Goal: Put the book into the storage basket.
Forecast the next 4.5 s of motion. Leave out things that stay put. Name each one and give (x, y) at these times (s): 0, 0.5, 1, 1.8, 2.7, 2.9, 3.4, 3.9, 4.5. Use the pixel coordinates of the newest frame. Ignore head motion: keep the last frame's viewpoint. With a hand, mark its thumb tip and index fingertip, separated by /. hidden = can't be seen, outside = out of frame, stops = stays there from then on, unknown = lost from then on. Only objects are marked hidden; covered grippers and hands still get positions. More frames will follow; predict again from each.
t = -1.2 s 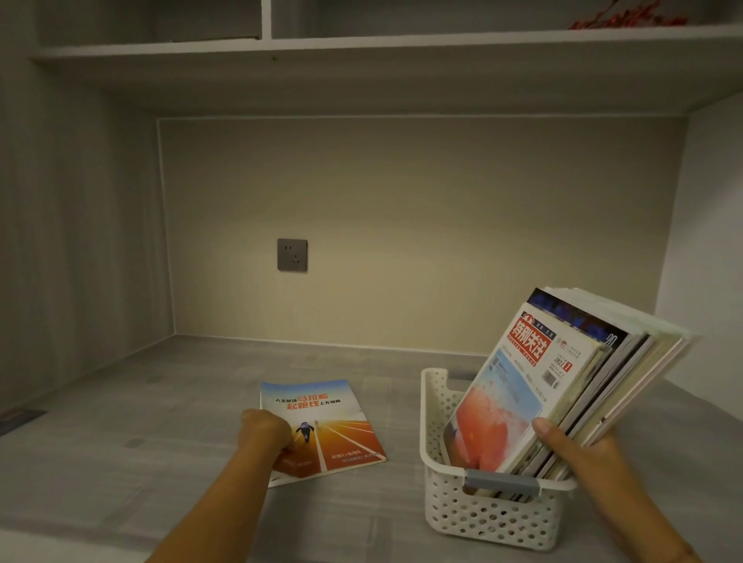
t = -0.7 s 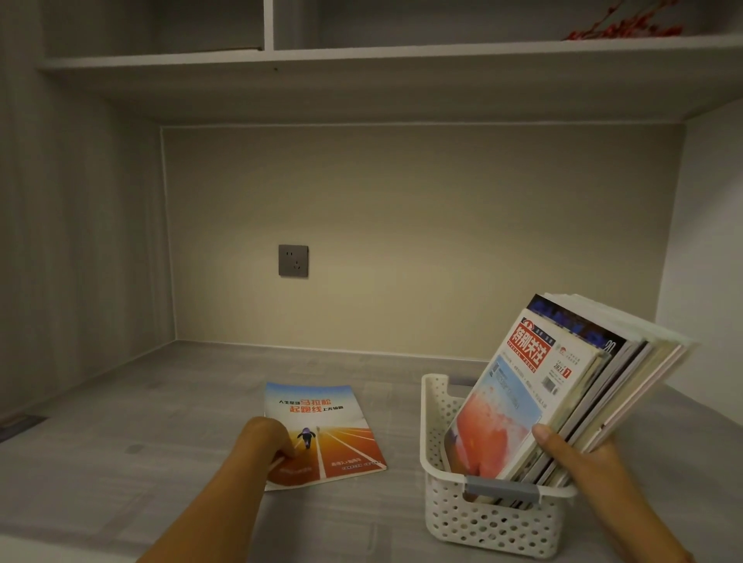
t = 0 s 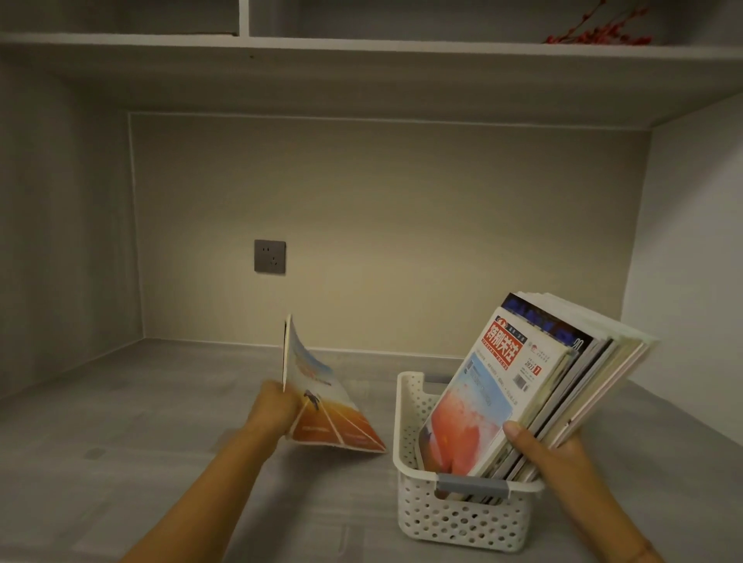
pink and orange-blue covered magazine: (323, 400) (428, 335) (487, 380) (479, 403) (475, 399) (491, 398) (608, 400) (706, 400) outside
stack of magazines: (522, 391) (533, 389) (552, 386) (551, 385) (548, 398) (570, 394) (691, 395) outside outside
white perforated storage basket: (460, 478) (460, 478) (460, 478) (460, 478) (460, 479) (481, 480) (603, 468) (703, 468) outside
left hand: (296, 396)/(294, 393) (426, 356)/(413, 327) (496, 442)/(490, 415) (469, 349)/(482, 373) (412, 416)/(439, 436) (432, 418)/(459, 432) (549, 412)/(570, 417) (646, 414)/(621, 407) (700, 417)/(670, 404)
right hand: (502, 427)/(523, 382) (505, 433)/(522, 382) (500, 428)/(524, 378) (498, 431)/(522, 374) (495, 422)/(536, 382) (523, 420)/(546, 387) (656, 416)/(663, 389) outside outside

